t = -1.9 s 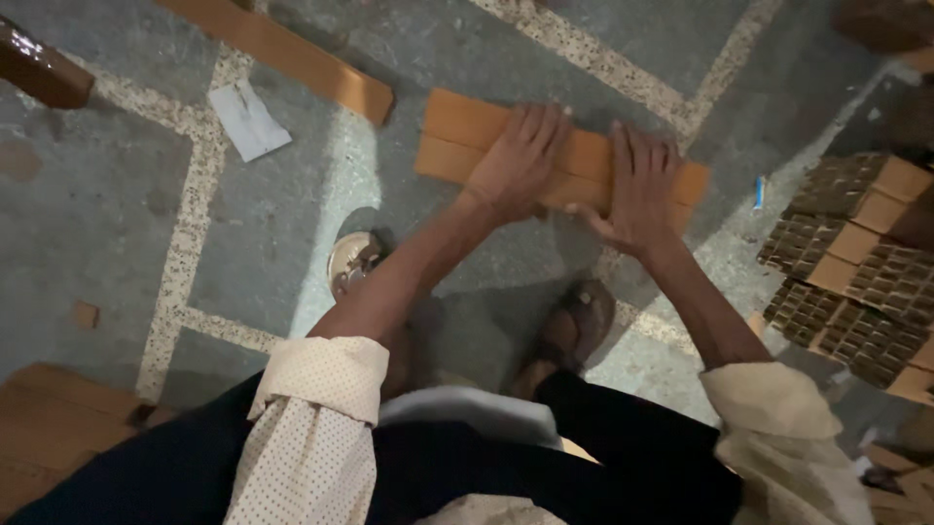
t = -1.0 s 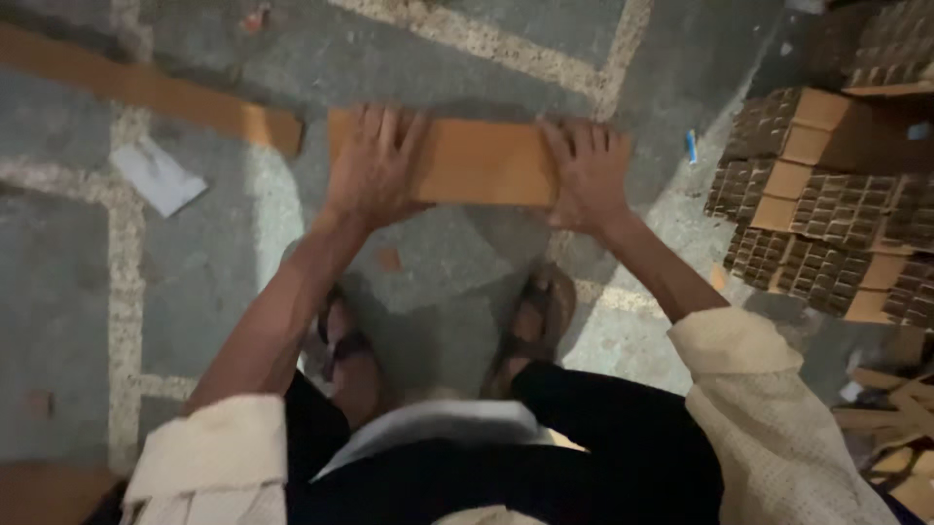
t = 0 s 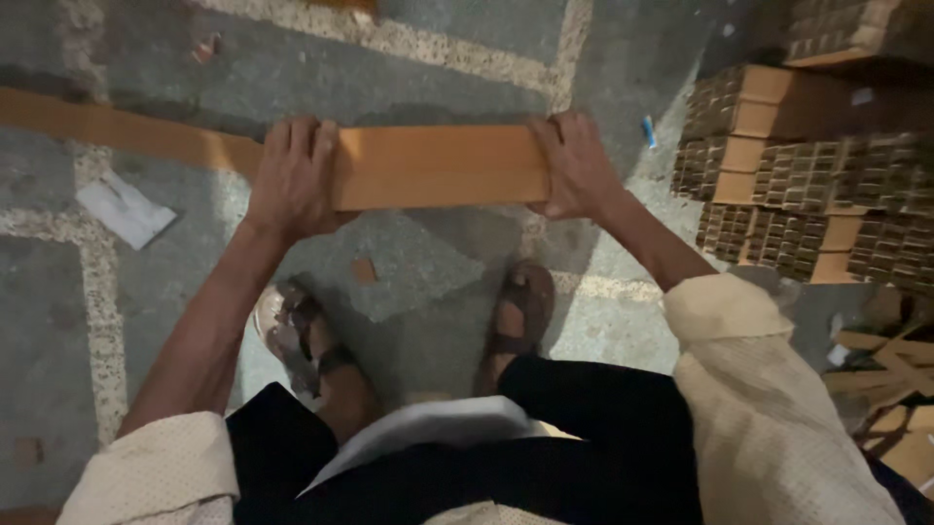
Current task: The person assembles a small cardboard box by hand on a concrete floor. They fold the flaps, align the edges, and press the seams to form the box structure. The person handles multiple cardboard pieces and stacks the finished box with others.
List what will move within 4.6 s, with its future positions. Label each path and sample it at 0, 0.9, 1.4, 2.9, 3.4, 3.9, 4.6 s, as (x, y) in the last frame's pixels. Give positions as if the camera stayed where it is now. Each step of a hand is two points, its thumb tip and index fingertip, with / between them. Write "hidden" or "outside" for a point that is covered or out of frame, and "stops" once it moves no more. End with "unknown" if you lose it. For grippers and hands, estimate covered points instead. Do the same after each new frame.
left hand: (361, 206)/(331, 121) (333, 209)/(327, 128) (318, 214)/(327, 128) (309, 208)/(328, 125) (309, 211)/(322, 129) (308, 215)/(318, 128) (307, 222)/(317, 126)
right hand: (527, 195)/(532, 120) (546, 209)/(534, 115) (562, 207)/(538, 124) (563, 207)/(539, 119) (538, 209)/(532, 119) (530, 205)/(522, 120) (469, 218)/(455, 120)

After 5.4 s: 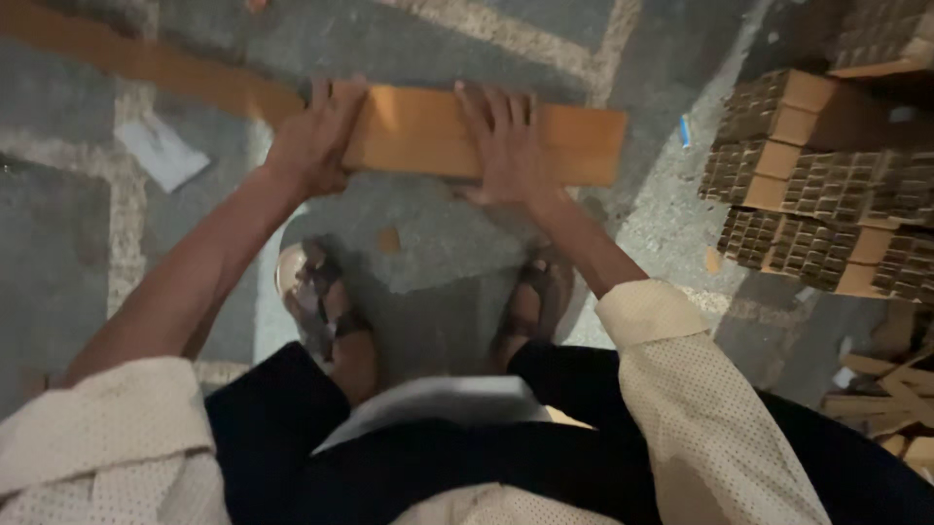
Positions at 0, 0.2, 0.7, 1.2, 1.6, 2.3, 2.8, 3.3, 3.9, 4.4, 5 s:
left hand: (346, 174)/(363, 84) (347, 170)/(363, 79) (348, 175)/(361, 83) (345, 180)/(363, 83) (347, 169)/(359, 75) (345, 170)/(359, 81) (374, 190)/(371, 77) (431, 188)/(420, 93) (412, 174)/(409, 84) (392, 175)/(387, 91) (383, 172)/(388, 80)
right hand: (455, 188)/(465, 86) (436, 167)/(457, 81) (432, 184)/(442, 85) (418, 177)/(416, 80) (385, 142)/(375, 69) (448, 189)/(448, 79) (461, 188)/(464, 80) (506, 200)/(509, 96) (545, 188)/(555, 96) (564, 196)/(573, 104) (579, 192)/(585, 97)

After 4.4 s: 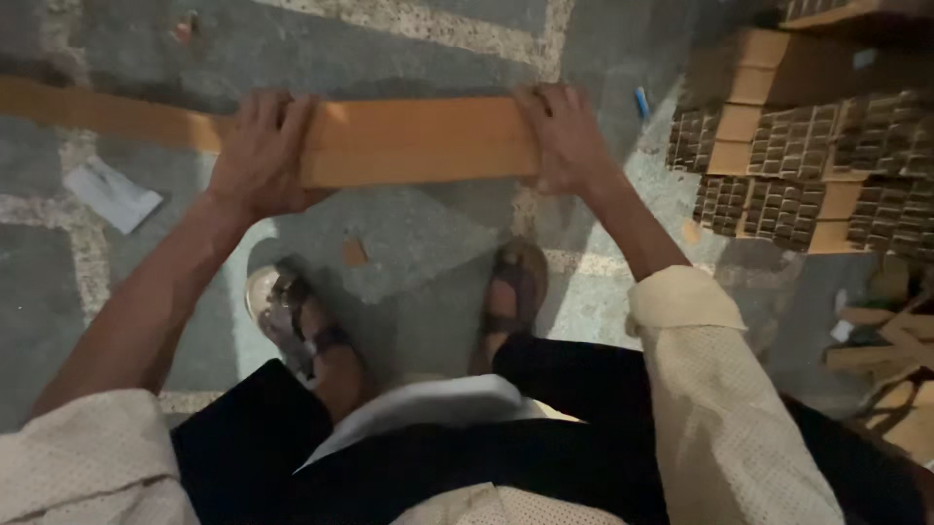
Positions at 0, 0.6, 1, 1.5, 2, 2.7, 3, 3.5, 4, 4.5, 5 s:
stack of folded brown cardboard strips: (409, 143) (419, 138) (412, 137) (413, 135) (419, 137) stops
left hand: (338, 187)/(316, 103) (328, 184)/(315, 92) (312, 186)/(310, 96) (315, 179)/(309, 95) (316, 191)/(315, 98) (376, 186)/(338, 83) (410, 178)/(382, 88) (418, 188)/(393, 90) (418, 184)/(399, 89) (381, 181)/(367, 84) (362, 179)/(338, 92)
right hand: (521, 185)/(514, 90) (536, 179)/(524, 82) (547, 171)/(532, 83) (547, 175)/(534, 79) (543, 177)/(536, 77) (510, 184)/(507, 78) (455, 187)/(447, 85) (442, 191)/(428, 84) (436, 187)/(422, 86) (489, 183)/(486, 83) (508, 175)/(507, 79)

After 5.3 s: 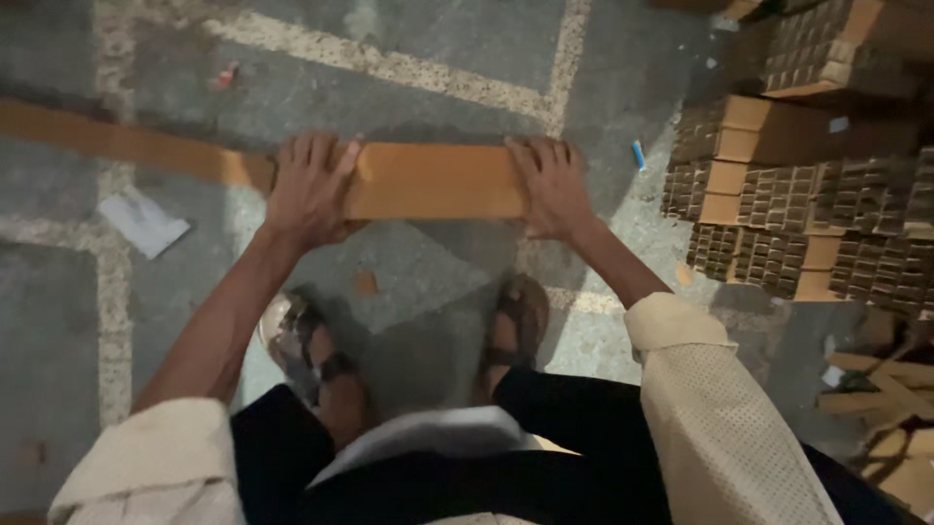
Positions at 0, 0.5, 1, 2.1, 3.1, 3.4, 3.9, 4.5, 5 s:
left hand: (368, 222)/(361, 138) (356, 215)/(335, 137) (356, 211)/(333, 132) (413, 226)/(395, 145) (397, 239)/(392, 153) (392, 228)/(390, 140) (375, 208)/(348, 133) (360, 220)/(335, 143) (361, 221)/(338, 142)
right hand: (514, 225)/(512, 139) (529, 220)/(523, 136) (548, 221)/(541, 133) (489, 235)/(486, 146) (481, 237)/(481, 155) (499, 227)/(488, 143) (511, 212)/(527, 132) (531, 222)/(535, 142) (533, 223)/(536, 141)

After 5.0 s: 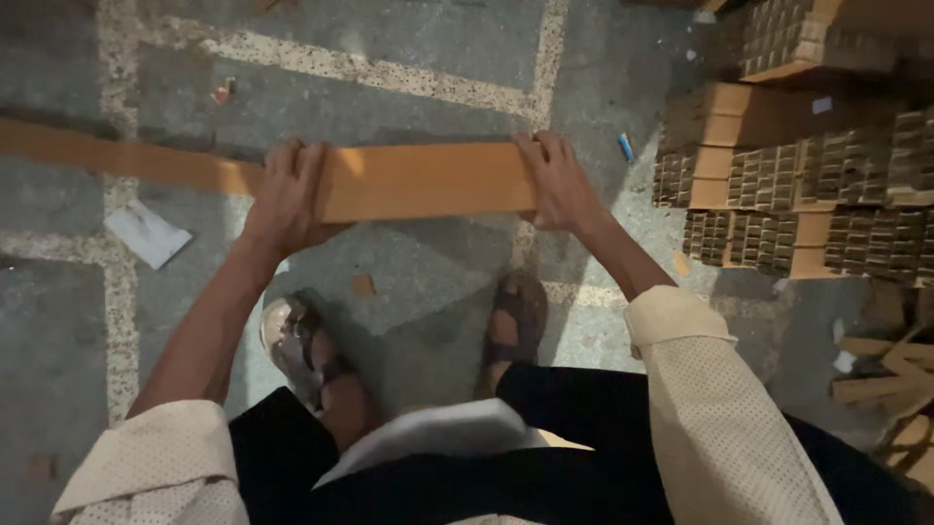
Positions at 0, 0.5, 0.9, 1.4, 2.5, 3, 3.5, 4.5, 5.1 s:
left hand: (352, 222)/(325, 145) (395, 224)/(367, 143) (412, 225)/(383, 139) (416, 217)/(393, 137) (357, 217)/(329, 145) (360, 221)/(329, 139) (363, 223)/(332, 150) (379, 231)/(344, 139) (411, 225)/(379, 140)
right hand: (522, 216)/(518, 134) (491, 223)/(492, 137) (460, 227)/(456, 133) (459, 226)/(444, 134) (505, 211)/(512, 137) (525, 216)/(525, 131) (523, 219)/(524, 140) (490, 224)/(508, 135) (476, 224)/(479, 135)

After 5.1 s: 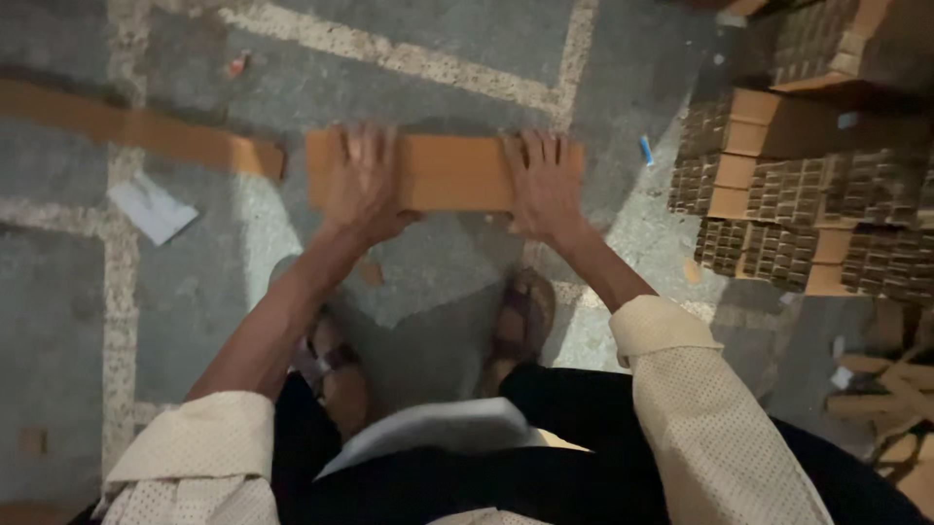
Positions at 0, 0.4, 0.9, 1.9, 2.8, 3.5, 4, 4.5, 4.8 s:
left hand: (423, 216)/(396, 126) (428, 207)/(412, 127) (396, 153)/(369, 117) (280, 131)/(293, 137) (430, 131)/(399, 97) (394, 107)/(372, 74) (534, 142)/(520, 93) (408, 111)/(382, 84) (519, 146)/(494, 121)
right hand: (489, 219)/(501, 128) (470, 218)/(466, 125) (450, 170)/(468, 124) (558, 119)/(578, 106) (569, 128)/(603, 111) (590, 122)/(602, 116) (585, 115)/(594, 112) (585, 117)/(578, 130) (584, 109)/(576, 126)

